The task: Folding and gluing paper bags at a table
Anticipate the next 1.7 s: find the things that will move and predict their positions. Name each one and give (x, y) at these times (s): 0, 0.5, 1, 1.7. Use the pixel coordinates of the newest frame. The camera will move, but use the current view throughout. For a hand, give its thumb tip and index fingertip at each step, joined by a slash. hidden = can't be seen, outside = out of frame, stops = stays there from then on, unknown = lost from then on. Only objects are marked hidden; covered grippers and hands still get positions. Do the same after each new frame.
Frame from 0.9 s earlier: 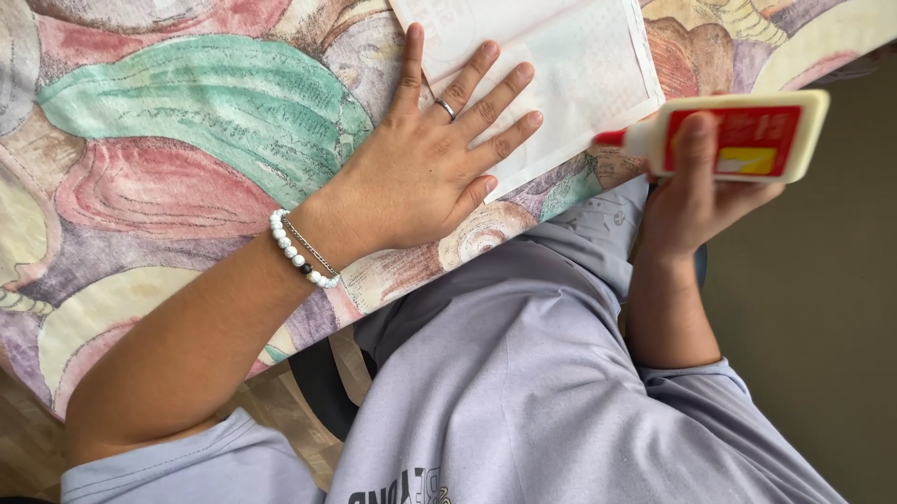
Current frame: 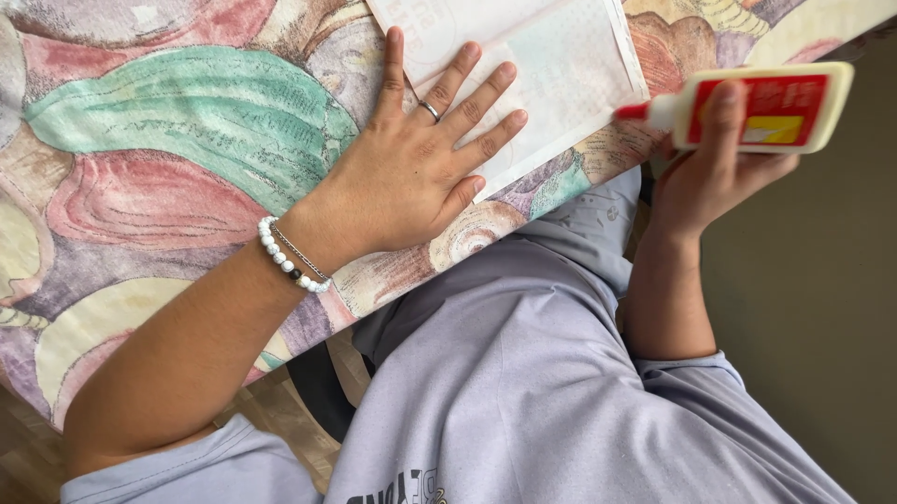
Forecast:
white glue bottle with red label and tip: (746, 109) (825, 44) (809, 9) (809, 9)
white paper bag with orange print: (519, 70) (519, 70) (523, 48) (548, 189)
left hand: (484, 185)/(528, 119) (486, 190)/(523, 127) (473, 165)/(516, 154) outside/(377, 67)
right hand: (734, 91)/(764, 118) (816, 16)/(845, 29) (577, 5)/outside (679, 140)/(597, 132)

